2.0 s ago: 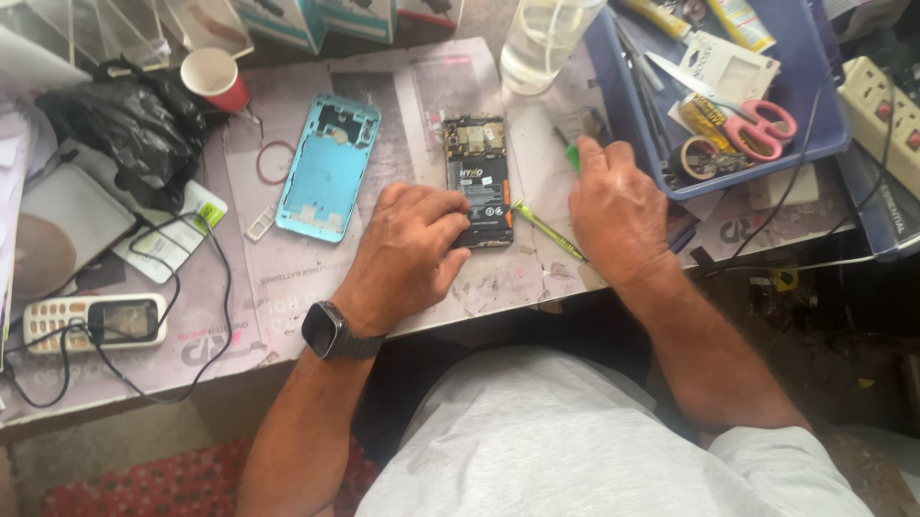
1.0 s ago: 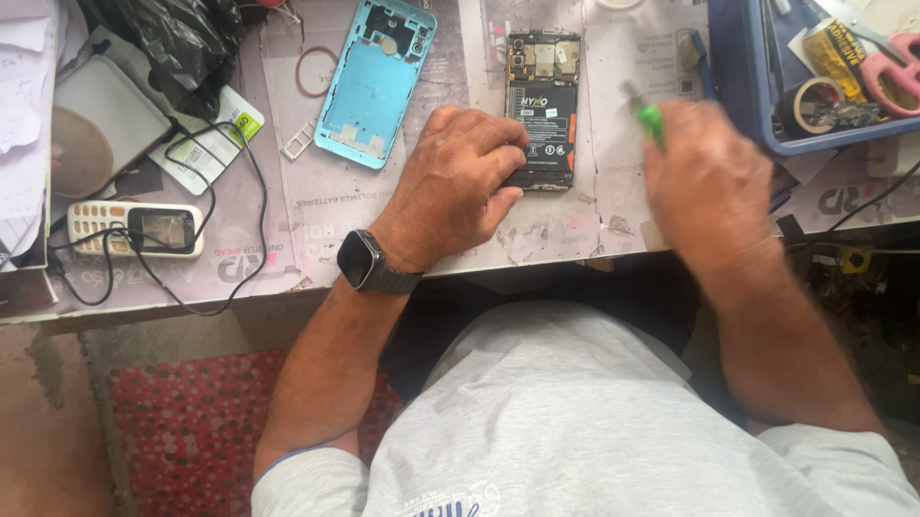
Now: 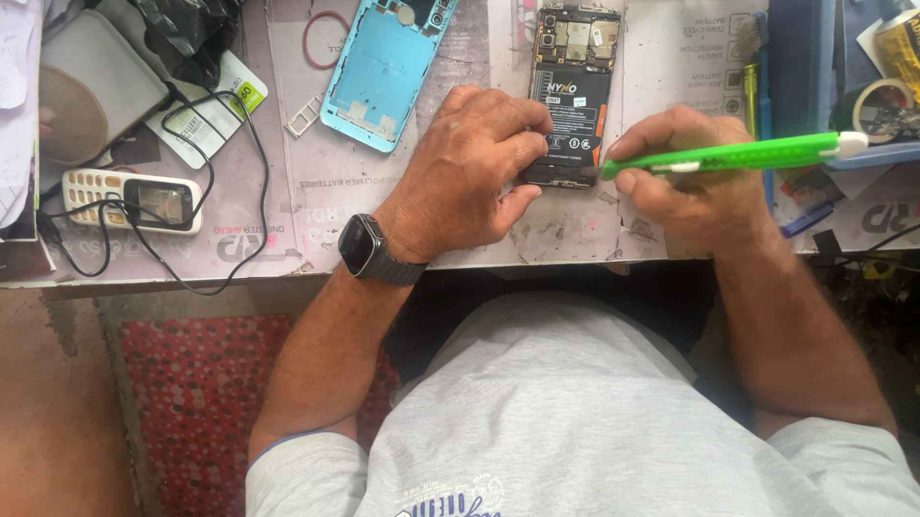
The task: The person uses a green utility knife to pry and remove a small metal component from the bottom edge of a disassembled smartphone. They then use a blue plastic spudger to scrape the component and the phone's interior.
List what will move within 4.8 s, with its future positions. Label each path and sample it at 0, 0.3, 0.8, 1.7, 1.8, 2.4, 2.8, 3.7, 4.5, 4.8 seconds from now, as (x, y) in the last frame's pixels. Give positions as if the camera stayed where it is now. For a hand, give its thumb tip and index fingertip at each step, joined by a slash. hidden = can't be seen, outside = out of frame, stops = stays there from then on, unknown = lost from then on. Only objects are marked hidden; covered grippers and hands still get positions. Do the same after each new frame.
green utility knife: (726, 155) (625, 180) (611, 148) (636, 193) (639, 202) (647, 230) (656, 230) (670, 215) (684, 211) (719, 253)
black rectangular speaker module: (563, 175) (563, 175) (563, 175) (563, 175) (563, 175) (550, 288) (543, 288) hidden (396, 174) (395, 178)
left hand: (534, 192)/(540, 155) (484, 215)/(485, 184) (474, 201)/(473, 171) (535, 255)/(533, 242) (536, 256)/(535, 251) (536, 295)/(530, 287) (531, 293)/(533, 286) (461, 249)/(463, 246) (377, 186)/(377, 186) (449, 215)/(442, 194)
right hand: (626, 172)/(623, 152) (550, 197)/(551, 175) (538, 178)/(535, 155) (572, 219)/(573, 212) (578, 227)/(579, 220) (581, 254)/(580, 244) (588, 251)/(585, 241) (602, 239)/(601, 234) (617, 237)/(614, 230) (638, 219)/(639, 203)

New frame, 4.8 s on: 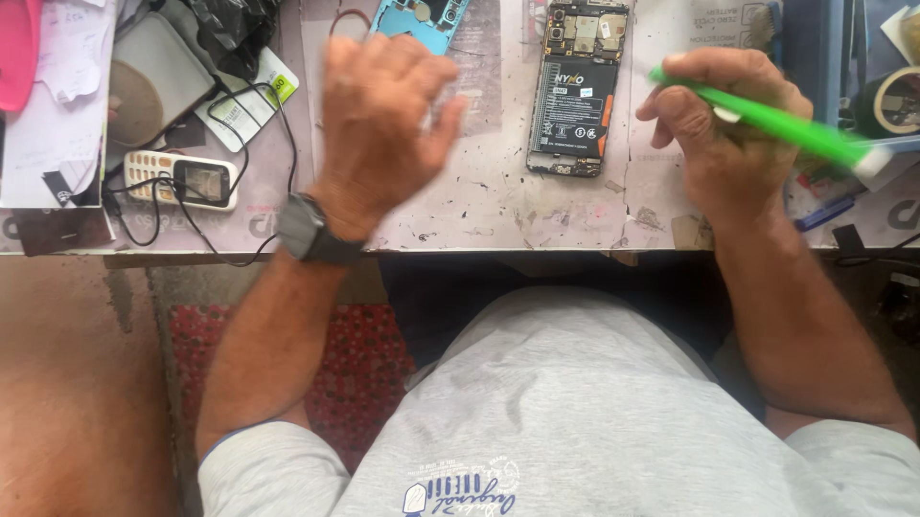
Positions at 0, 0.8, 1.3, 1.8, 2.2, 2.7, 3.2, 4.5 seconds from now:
green utility knife: (762, 118) (640, 170) (645, 169) (723, 188) (698, 217) (680, 209) (682, 209) (653, 249)
opened smartphone with exposed battery: (578, 89) (594, 94) (576, 88) (571, 81) (557, 94) (576, 107) (577, 102) (574, 78)
small metal circuit board component: (571, 167) (571, 167) (561, 187) (555, 164) (553, 172) (566, 191) (578, 191) (584, 166)
left hand: (459, 94)/(451, 65) (570, 116)/(521, 79) (575, 131)/(576, 81) (554, 111)/(558, 54) (539, 127)/(539, 63) (563, 155)/(565, 64) (572, 177)/(561, 60) (574, 148)/(550, 39)
right hand: (667, 84)/(669, 66) (622, 135)/(623, 126) (613, 152)/(623, 112) (669, 156)/(687, 126) (641, 186)/(656, 163) (627, 208)/(644, 165) (637, 208)/(645, 159) (609, 226)/(608, 209)

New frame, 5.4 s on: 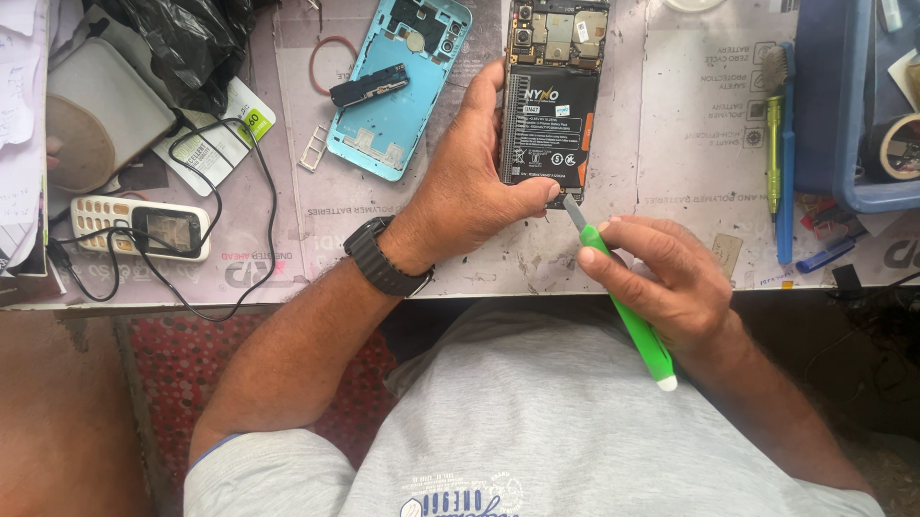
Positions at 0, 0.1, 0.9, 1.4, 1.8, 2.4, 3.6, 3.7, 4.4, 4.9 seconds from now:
green utility knife: (624, 299) (618, 295) (654, 300) (666, 300) (665, 299) (664, 299) (710, 273) (714, 279) (717, 272) (669, 229)
opened smartphone with exposed battery: (551, 108) (550, 105) (554, 111) (557, 115) (563, 119) (562, 116) (572, 115) (567, 111) (552, 109) (555, 93)
small metal circuit board component: (562, 200) (561, 198) (563, 206) (562, 210) (566, 212) (565, 209) (571, 208) (567, 205) (554, 200) (561, 171)
left hand: (551, 182)/(526, 58) (550, 181)/(525, 56) (552, 189)/(532, 65) (552, 193)/(533, 70) (557, 196)/(537, 70) (560, 191)/(539, 65) (560, 188)/(541, 65) (556, 182)/(541, 71) (541, 175)/(537, 81) (555, 158)/(546, 63)
right hand: (587, 271)/(578, 254) (581, 271)/(574, 251) (603, 265)/(608, 254) (605, 259)/(614, 250) (604, 260)/(609, 251) (604, 260)/(610, 249) (628, 237)/(643, 226) (629, 245)/(642, 236) (653, 225)/(677, 203) (624, 206)/(657, 171)

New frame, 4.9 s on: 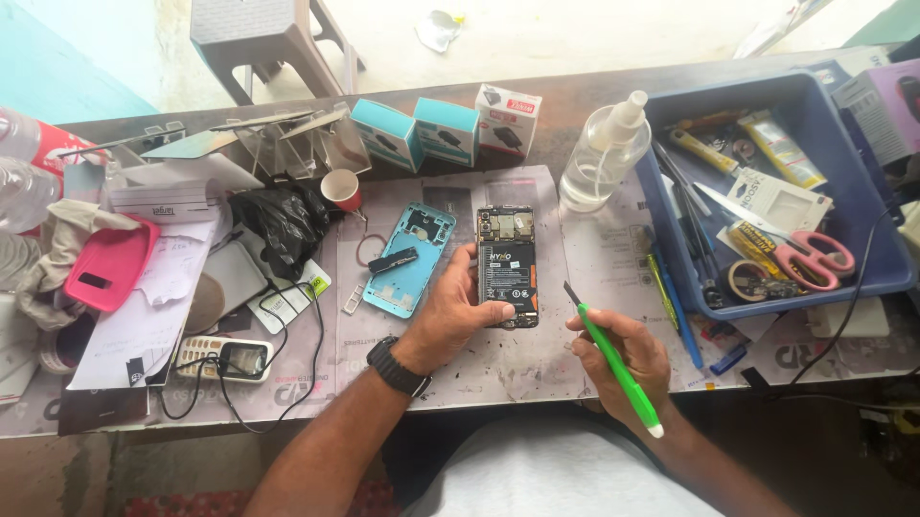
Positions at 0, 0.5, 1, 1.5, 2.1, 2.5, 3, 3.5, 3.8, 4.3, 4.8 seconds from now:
green utility knife: (615, 362) (627, 380) (591, 402) (584, 399) (582, 400) (581, 400) (581, 397) (581, 401) (590, 411) (604, 391) (603, 388)
small metal circuit board component: (520, 320) (529, 315) (539, 311) (537, 313) stops
left hand: (512, 310)/(500, 249) (514, 307)/(504, 246) (524, 295)/(510, 244) (524, 298)/(507, 247) (522, 303)/(504, 248) (519, 301)/(501, 247) (513, 309)/(500, 243) stops
right hand: (577, 346)/(592, 316) (582, 359)/(590, 340) (557, 384)/(548, 369) (553, 386)/(541, 366) (551, 389)/(539, 370) (548, 389)/(538, 370) (550, 386)/(538, 366) (549, 391)/(536, 369) (555, 407)/(548, 382) (564, 373)/(562, 355) (563, 368)/(562, 352)

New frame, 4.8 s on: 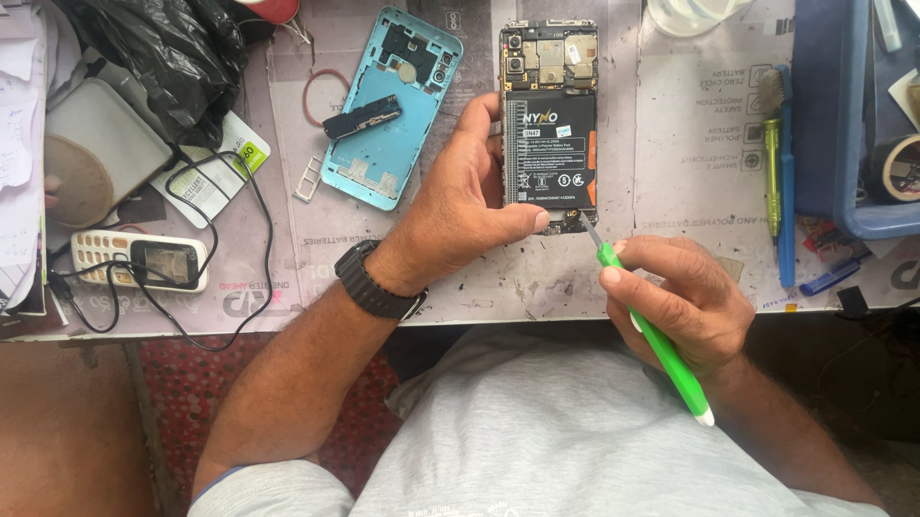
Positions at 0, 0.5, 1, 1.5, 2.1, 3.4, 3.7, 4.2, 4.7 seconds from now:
green utility knife: (648, 322) (649, 321) (695, 336) (686, 338) (657, 334) (674, 328) (669, 328) (661, 327) (658, 329)
right hand: (597, 284)/(604, 277) (598, 283)/(604, 277) (637, 291)/(661, 280) (622, 292)/(640, 283) (603, 293)/(607, 291) (616, 273)/(647, 260) (616, 279)/(644, 262) stops

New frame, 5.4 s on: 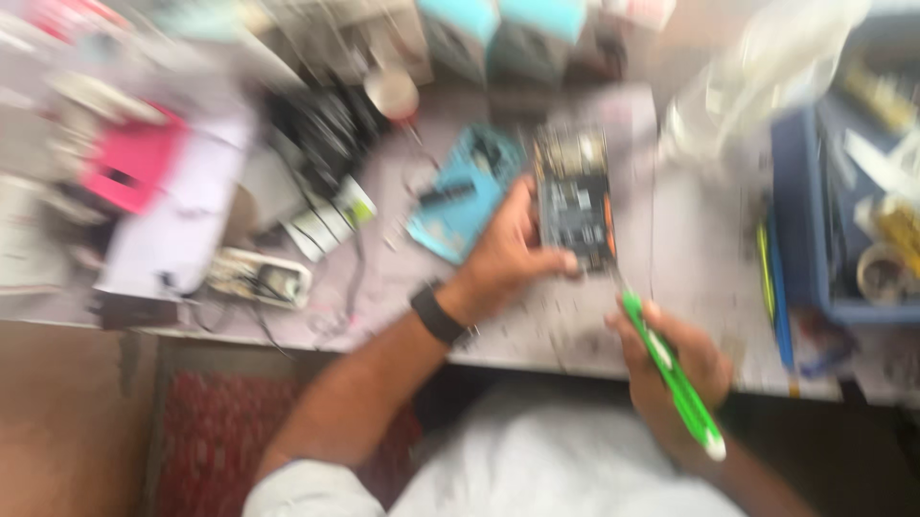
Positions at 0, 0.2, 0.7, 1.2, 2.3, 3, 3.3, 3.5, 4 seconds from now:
green utility knife: (667, 365) (668, 364) (669, 370) (671, 365) (678, 295) stops
opened smartphone with exposed battery: (575, 201) (576, 202) (571, 206) (577, 203) (580, 200) (580, 201) (583, 207) (590, 217) (594, 216)
small metal circuit board component: (592, 270) (592, 262) (586, 268) (594, 273) (603, 272) (597, 298) (626, 317) (638, 304) (642, 281)
left hand: (574, 261)/(567, 178) (575, 254)/(571, 180) (573, 264)/(572, 176) (578, 266)/(567, 188) (588, 263)/(570, 188) (575, 244)/(571, 189) (580, 252)/(574, 196) (589, 262)/(588, 207) (579, 248)/(567, 198)
right hand: (622, 324)/(651, 315) (620, 318)/(646, 304) (605, 324)/(637, 308) (624, 335)/(647, 315) (600, 295)/(608, 277) (587, 305)/(581, 296) (615, 331)/(615, 324) (619, 332)/(633, 313) (620, 310)/(636, 289)

